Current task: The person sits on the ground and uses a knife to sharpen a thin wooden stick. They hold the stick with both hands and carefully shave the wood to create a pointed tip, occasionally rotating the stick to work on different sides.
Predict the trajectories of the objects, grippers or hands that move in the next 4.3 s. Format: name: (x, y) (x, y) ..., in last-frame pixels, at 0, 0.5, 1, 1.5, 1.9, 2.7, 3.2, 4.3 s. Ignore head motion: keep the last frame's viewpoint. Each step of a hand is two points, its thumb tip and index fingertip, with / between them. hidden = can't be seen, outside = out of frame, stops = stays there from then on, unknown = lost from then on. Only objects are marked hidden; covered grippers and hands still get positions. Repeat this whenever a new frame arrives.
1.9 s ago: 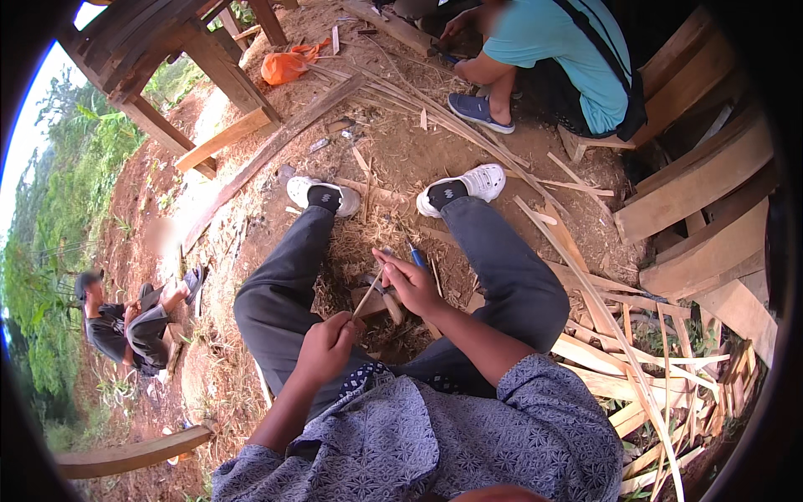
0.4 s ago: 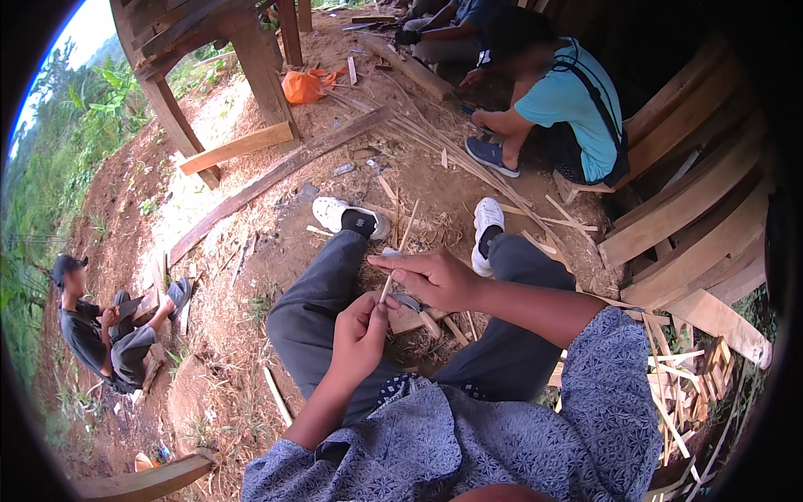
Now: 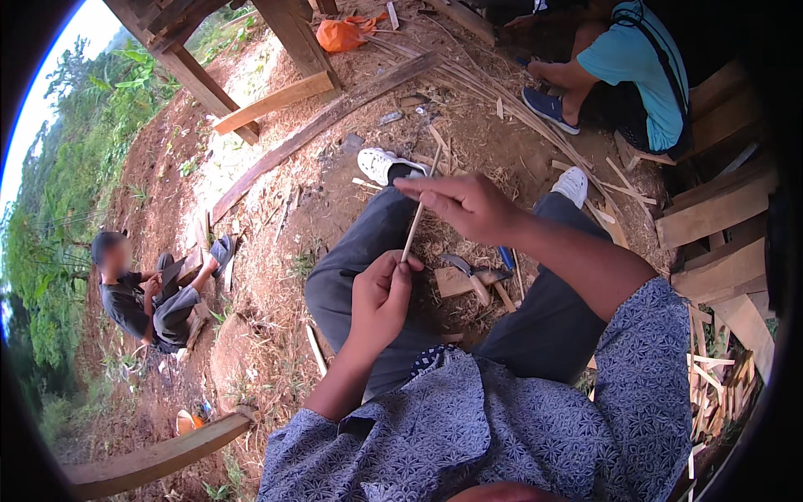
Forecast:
thin wooden stick: (420, 207) (448, 195) (440, 201) (444, 201) (445, 191) (448, 191) (447, 181) (440, 178)
small piece of sandpaper: (415, 178) (430, 216) (439, 174) (456, 148) (425, 209) (447, 152) (449, 144) (426, 187)
left hand: (405, 262)/(421, 266) (428, 255)/(440, 262) (424, 254)/(432, 260) (425, 254)/(434, 260) (424, 247)/(437, 259) (427, 244)/(442, 256) (426, 236)/(430, 265) (412, 229)/(416, 261)
right hand: (427, 200)/(405, 186) (438, 232)/(415, 218) (440, 191)/(430, 187) (463, 153)/(447, 140) (441, 207)/(422, 194) (449, 179)/(432, 167) (454, 161)/(439, 147) (436, 198)/(420, 190)

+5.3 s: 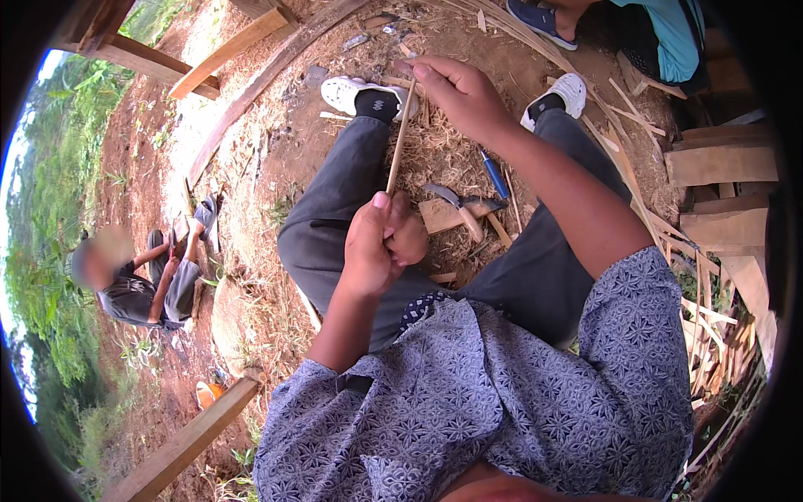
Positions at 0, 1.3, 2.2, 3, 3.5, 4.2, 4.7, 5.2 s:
thin wooden stick: (404, 123) (395, 116) (396, 100) (401, 106) (406, 107) (398, 85) (393, 86) (416, 120)
small piece of sandpaper: (406, 65) (400, 68) (375, 111) (399, 68) (412, 62) (386, 82) (378, 119) (414, 81)
left hand: (374, 185)/(382, 228) (371, 182)/(379, 211) (368, 174)/(370, 198) (380, 173)/(383, 194) (386, 171)/(384, 189) (389, 164)/(398, 189) (387, 166)/(391, 185) (403, 190)/(402, 206)
right hand: (412, 85)/(399, 81) (406, 87)/(392, 81) (394, 106)/(380, 101) (409, 74)/(397, 72) (409, 78)/(400, 76) (394, 99)/(375, 92) (389, 136)/(372, 129) (415, 90)/(405, 88)

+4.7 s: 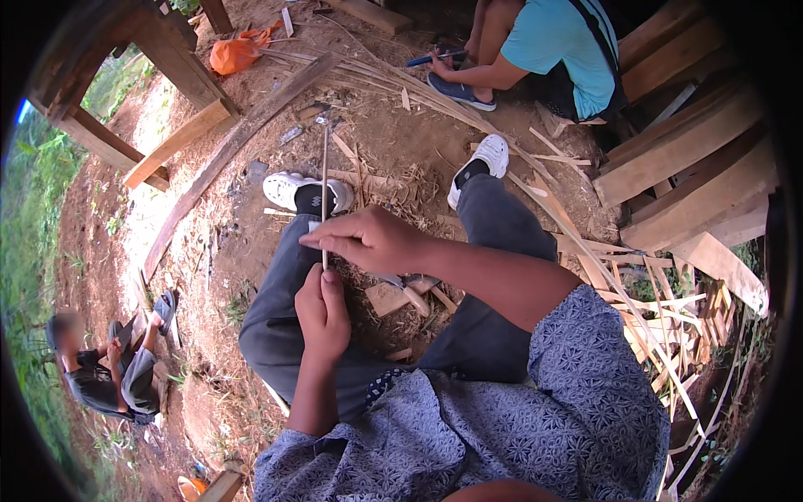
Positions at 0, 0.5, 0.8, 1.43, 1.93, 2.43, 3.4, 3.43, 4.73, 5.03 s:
thin wooden stick: (325, 195) (349, 224) (339, 224) (341, 216) (356, 224) (327, 267) (348, 230) stops
small piece of sandpaper: (315, 228) (343, 186) (327, 209) (326, 251) (356, 162) (357, 179) (345, 183) (342, 185) (333, 214) (341, 194)
left hand: (329, 271)/(335, 286) (346, 291)/(347, 303) (346, 288)/(346, 301) (346, 280)/(348, 292) (349, 287)/(352, 296) (366, 248)/(354, 229) (342, 277)/(350, 299) (342, 276)/(350, 299) (349, 274)/(366, 275) (346, 278)/(358, 284)
right hand: (327, 243)/(311, 238) (345, 196)/(337, 193) (339, 221)/(325, 214) (339, 226)/(325, 217) (362, 162)/(352, 161) (365, 181)/(355, 177) (350, 206)/(337, 200) (346, 219)/(333, 214) stops

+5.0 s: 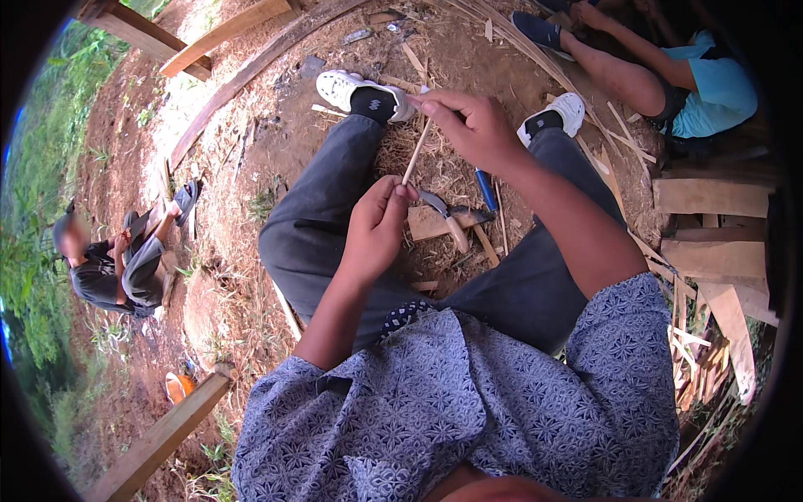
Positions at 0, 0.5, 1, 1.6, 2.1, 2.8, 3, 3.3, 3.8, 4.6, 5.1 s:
thin wooden stick: (422, 139) (419, 133) (418, 133) (417, 133) (417, 134) (424, 137) (428, 133) (435, 129) (443, 129) (437, 129) (448, 125)
small piece of sandpaper: (422, 95) (395, 144) (394, 149) (406, 119) (422, 125) (421, 124) (437, 107) (442, 103) (463, 73) (422, 142) (448, 105)
left hand: (402, 189)/(414, 200) (401, 184)/(414, 199) (404, 182)/(416, 196) (406, 177)/(420, 184) (403, 181)/(417, 186) (409, 187)/(421, 195) (415, 188)/(426, 193) (421, 182)/(432, 182) (422, 186)/(432, 189) (425, 181)/(434, 185) (431, 181)/(438, 188)
right hand: (419, 124)/(407, 117) (408, 147)/(394, 138) (411, 139)/(396, 132) (421, 132)/(409, 126) (409, 138)/(422, 134) (415, 124)/(441, 136) (424, 106)/(453, 125) (423, 110)/(454, 129) (428, 98)/(453, 116) (409, 139)/(429, 149) (431, 111)/(449, 126)

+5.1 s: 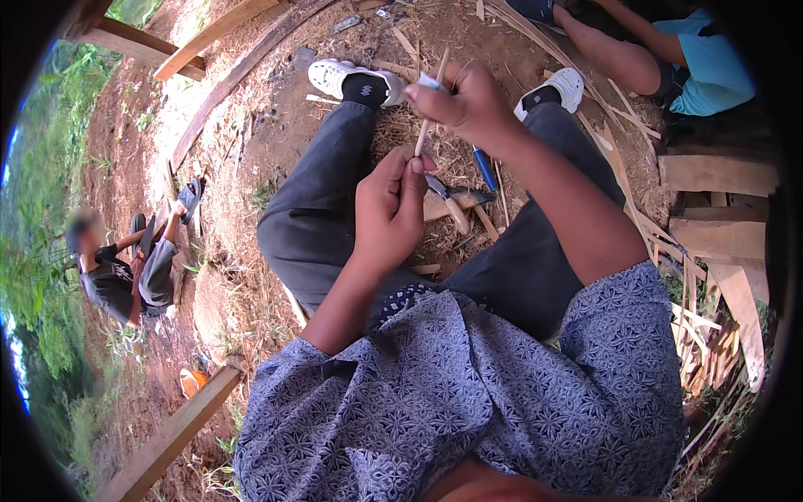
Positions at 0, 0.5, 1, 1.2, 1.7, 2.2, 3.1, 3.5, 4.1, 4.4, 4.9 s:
small piece of sandpaper: (430, 83) (446, 45) (434, 58) (424, 85) (421, 99) (430, 76) (410, 129) (458, 31) (441, 57) (440, 49) (414, 92)
left hand: (417, 161)/(426, 167) (413, 164)/(424, 181) (415, 157)/(426, 182) (421, 153)/(435, 177) (420, 156)/(430, 182) (427, 156)/(438, 182) (415, 168)/(419, 192) (413, 167)/(418, 192) (406, 157)/(409, 167) (410, 156)/(416, 170) (412, 153)/(419, 169)
right hand: (412, 90)/(433, 104) (408, 91)/(431, 106) (409, 83)/(429, 95) (402, 96)/(417, 108) (408, 98)/(424, 109) (404, 97)/(420, 106) (403, 106)/(412, 115) (415, 69)/(438, 89) (407, 84)/(428, 99) (407, 79)/(423, 89) (403, 102)/(405, 108)

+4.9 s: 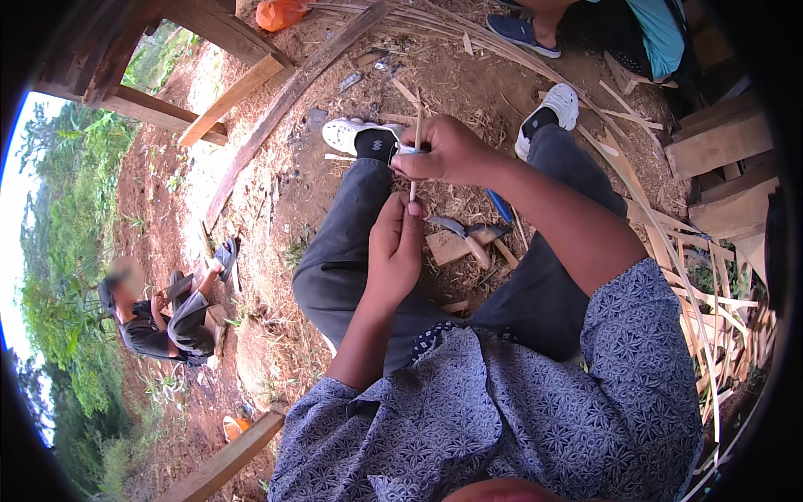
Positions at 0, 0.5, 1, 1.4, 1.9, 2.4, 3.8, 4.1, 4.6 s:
thin wooden stick: (417, 144) (410, 176) (432, 189) (434, 178) (417, 185) (416, 184) (447, 164) (445, 160) (447, 155)
small piece of sandpaper: (408, 149) (409, 146) (438, 168) (438, 152) (408, 151) (409, 151) (440, 147) (439, 141) (437, 162)
left hand: (413, 205)/(423, 218) (409, 224)/(419, 233) (434, 236)/(442, 244) (433, 225)/(441, 239) (422, 230)/(430, 242) (419, 227)/(424, 244) (445, 220)/(444, 233) (440, 215)/(439, 223) (442, 213)/(439, 214)
right hand: (399, 160)/(404, 165) (391, 169)/(405, 161) (413, 201)/(426, 180) (416, 173)/(435, 171) (389, 173)/(401, 163) (386, 173)/(397, 169) (424, 161)/(406, 165) (424, 144)/(406, 153) (416, 164)/(407, 175)

